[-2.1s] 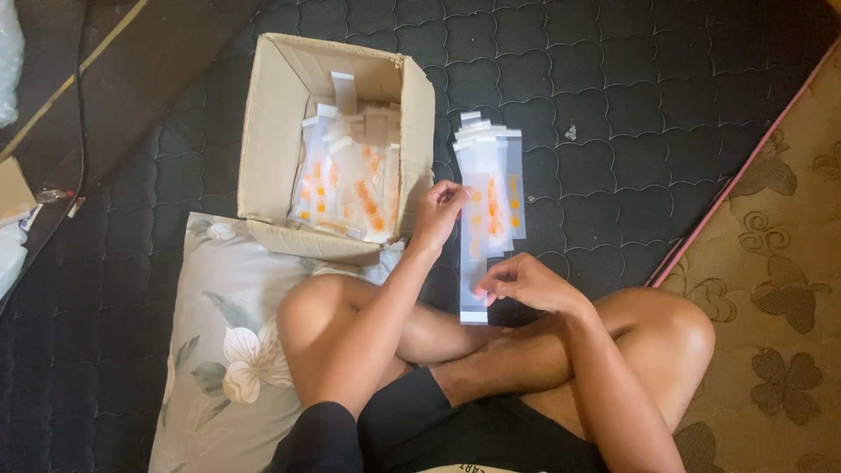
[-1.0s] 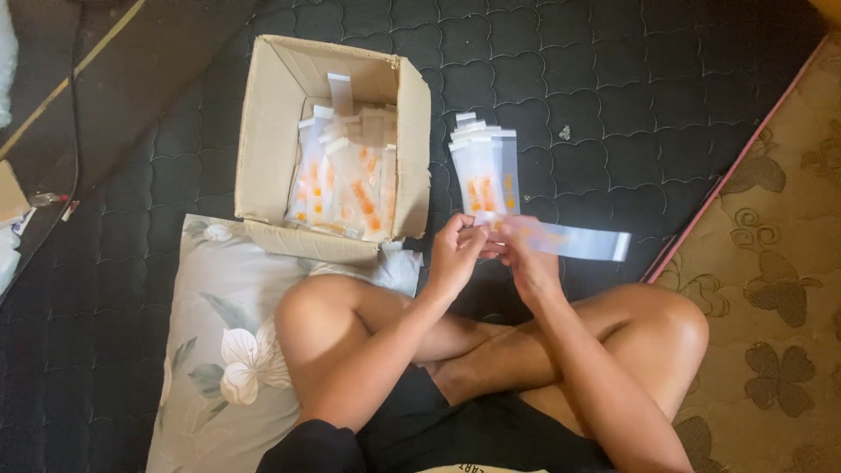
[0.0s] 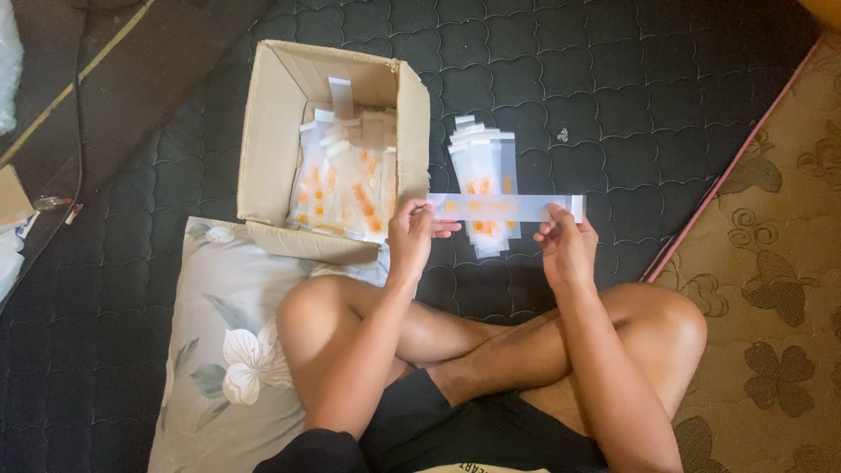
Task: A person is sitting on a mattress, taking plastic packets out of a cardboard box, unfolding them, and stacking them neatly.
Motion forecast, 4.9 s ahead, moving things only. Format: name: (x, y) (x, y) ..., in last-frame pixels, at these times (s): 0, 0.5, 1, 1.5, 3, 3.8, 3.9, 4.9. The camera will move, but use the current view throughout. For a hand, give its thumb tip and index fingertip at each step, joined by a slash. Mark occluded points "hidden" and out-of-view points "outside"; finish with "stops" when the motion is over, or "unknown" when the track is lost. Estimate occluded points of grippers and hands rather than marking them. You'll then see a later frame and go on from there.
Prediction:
translucent plastic packet with orange print: (506, 208) (506, 211) (523, 214) (497, 241) (469, 236) (469, 234) (466, 222) (515, 228)
left hand: (429, 208)/(436, 203) (428, 209)/(434, 206) (446, 221)/(453, 219) (488, 235)/(489, 228) (461, 200)/(460, 199) (458, 198)/(458, 196) (448, 192)/(448, 188) (480, 229)/(480, 231)
right hand: (553, 209)/(555, 208) (554, 212)/(557, 207) (571, 208)/(568, 205) (502, 224)/(507, 218) (468, 298)/(461, 283) (470, 297)/(465, 285) (477, 279)/(475, 275) (502, 223)/(507, 224)

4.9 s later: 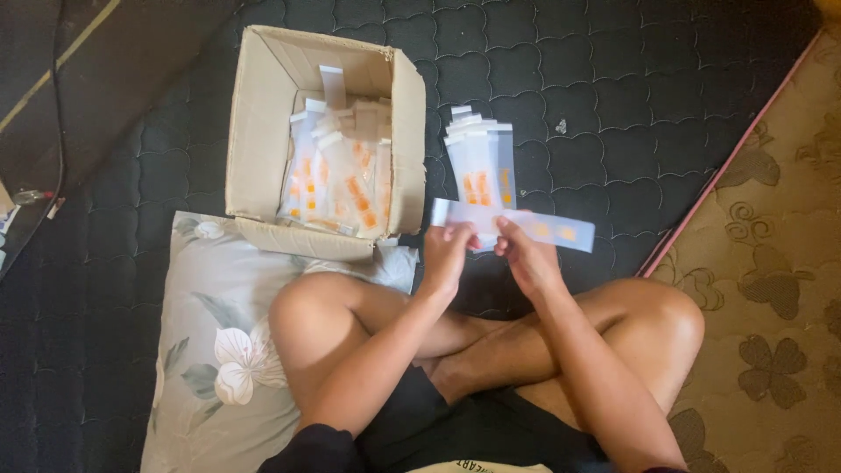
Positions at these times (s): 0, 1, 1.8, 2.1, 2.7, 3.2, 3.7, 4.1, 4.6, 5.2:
translucent plastic packet with orange print: (513, 225) (482, 200) (479, 198) (516, 210) (502, 244) (483, 240) (475, 233) (476, 232) (476, 230) (494, 232)
left hand: (477, 225)/(476, 227) (434, 207)/(433, 206) (430, 203)/(423, 197) (463, 236)/(459, 229) (494, 237)/(495, 229) (468, 196)/(468, 193) (465, 186)/(465, 182) (465, 185)/(465, 181) (461, 183)/(459, 180) (477, 237)/(468, 206)
right hand: (500, 219)/(504, 220) (548, 204)/(551, 203) (540, 208)/(546, 203) (572, 203)/(577, 202) (503, 222)/(508, 213) (484, 255)/(483, 249) (480, 284)/(470, 278) (481, 285)/(469, 277) (480, 278)/(475, 271) (525, 217)/(514, 216)

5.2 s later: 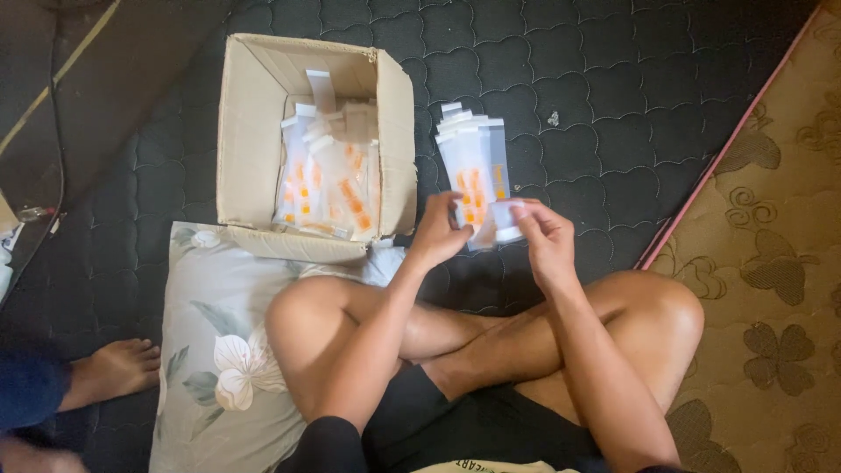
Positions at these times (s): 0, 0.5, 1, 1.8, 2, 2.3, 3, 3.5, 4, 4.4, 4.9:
translucent plastic packet with orange print: (489, 226) (478, 225) (462, 226) (464, 219) (468, 203) (467, 185) (469, 175) stops
translucent plastic packet with orange print: (344, 184) (344, 184) (344, 184) (344, 184) (344, 184) (344, 184) (344, 184) (336, 180) (342, 177) (320, 191) (433, 213)
left hand: (470, 232)/(461, 200) (471, 205)/(467, 207) (451, 188)/(448, 191) (454, 181)/(450, 184) (457, 173)/(458, 173) (462, 178)/(469, 178) (402, 122)/(413, 115) (337, 174)/(338, 168) (329, 173)/(330, 165) (292, 142)/(304, 131) (402, 201)/(407, 196)
right hand: (515, 209)/(504, 209) (492, 218)/(479, 220) (473, 279)/(463, 284) (477, 275)/(473, 282) (481, 254)/(479, 257) (488, 240)/(481, 237) (451, 222)/(460, 211) (342, 194)/(341, 181) (363, 181)/(367, 175) (317, 163)/(316, 167) (435, 204)/(447, 205)

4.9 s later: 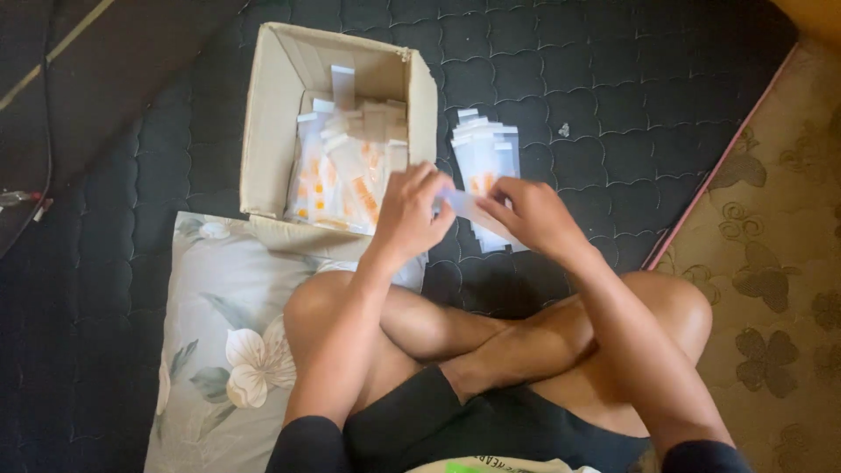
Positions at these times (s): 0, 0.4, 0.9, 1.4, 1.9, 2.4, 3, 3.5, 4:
translucent plastic packet with orange print: (476, 213) (528, 242) (500, 218) (500, 202) (503, 199) (505, 201) (532, 233) (492, 253) (486, 261)
left hand: (446, 199)/(451, 194) (494, 242)/(492, 241) (456, 207)/(457, 207) (438, 197)/(437, 195) (439, 193)/(441, 194) (440, 194)/(441, 196) (477, 264)/(483, 259) (484, 217)/(482, 218) (474, 204)/(473, 206)
right hand: (484, 203)/(492, 205) (504, 247)/(503, 233) (531, 224)/(533, 217) (572, 200)/(570, 197) (575, 200)/(573, 197) (567, 206)/(568, 202) (568, 197)/(569, 190) (494, 241)/(496, 222) (484, 295)/(476, 279)

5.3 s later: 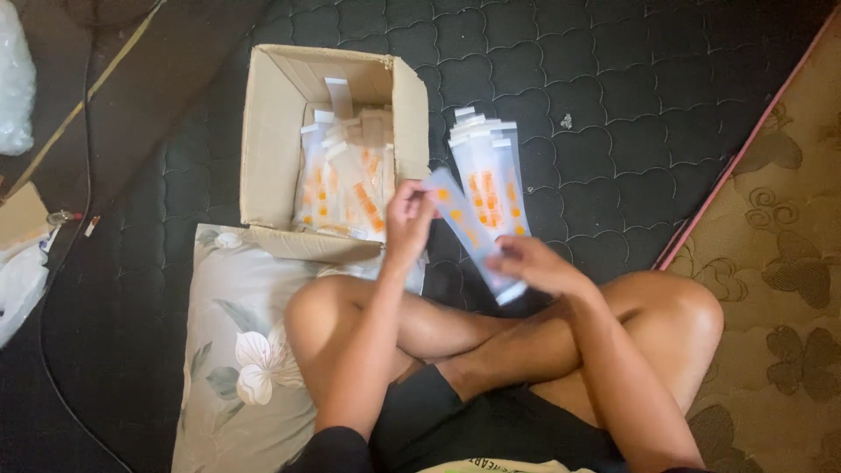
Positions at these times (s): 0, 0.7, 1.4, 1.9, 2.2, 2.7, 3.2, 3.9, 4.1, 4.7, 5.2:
translucent plastic packet with orange print: (474, 236) (547, 226) (509, 202) (509, 200) (508, 201) (528, 213) (492, 242) (471, 231) (471, 229) stops
left hand: (434, 192)/(433, 190) (492, 237)/(485, 234) (438, 210)/(434, 213) (437, 207)/(434, 204) (438, 206)/(434, 203) (470, 262)/(465, 258) (486, 234)/(485, 233) (461, 201)/(460, 203) stops
right hand: (487, 263)/(487, 260) (489, 228)/(496, 225) (542, 204)/(545, 200) (553, 200)/(558, 198) (553, 201)/(558, 199) (554, 195)/(556, 188) (495, 222)/(498, 216) (480, 295)/(480, 282) (476, 296)/(479, 283) (478, 296)/(474, 281) (477, 274)/(479, 267)

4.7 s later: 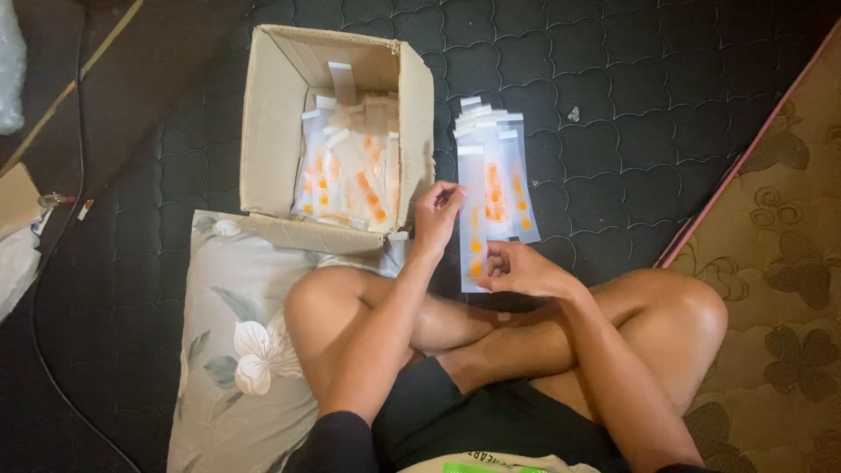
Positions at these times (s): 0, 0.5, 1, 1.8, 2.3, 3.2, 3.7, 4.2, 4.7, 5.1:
translucent plastic packet with orange print: (473, 219) (471, 215) (495, 209) (479, 237) (473, 249) (488, 217) (532, 223) (506, 201) stops
left hand: (465, 191)/(465, 191) (463, 191)/(461, 194) (483, 215)/(478, 212) (467, 201)/(464, 208) (460, 194)/(457, 197) (442, 190)/(442, 187) (487, 225)/(483, 219) (448, 205)/(444, 205) (440, 202)/(440, 202) (441, 201)/(440, 203)
right hand: (481, 288)/(477, 273) (481, 266)/(484, 260) (502, 229)/(501, 221) (491, 235)/(481, 236) (487, 291)/(479, 298) (532, 258)/(536, 228) (489, 217)/(495, 220) (542, 199)/(543, 200) (552, 196)/(554, 196) (554, 197)/(555, 194)

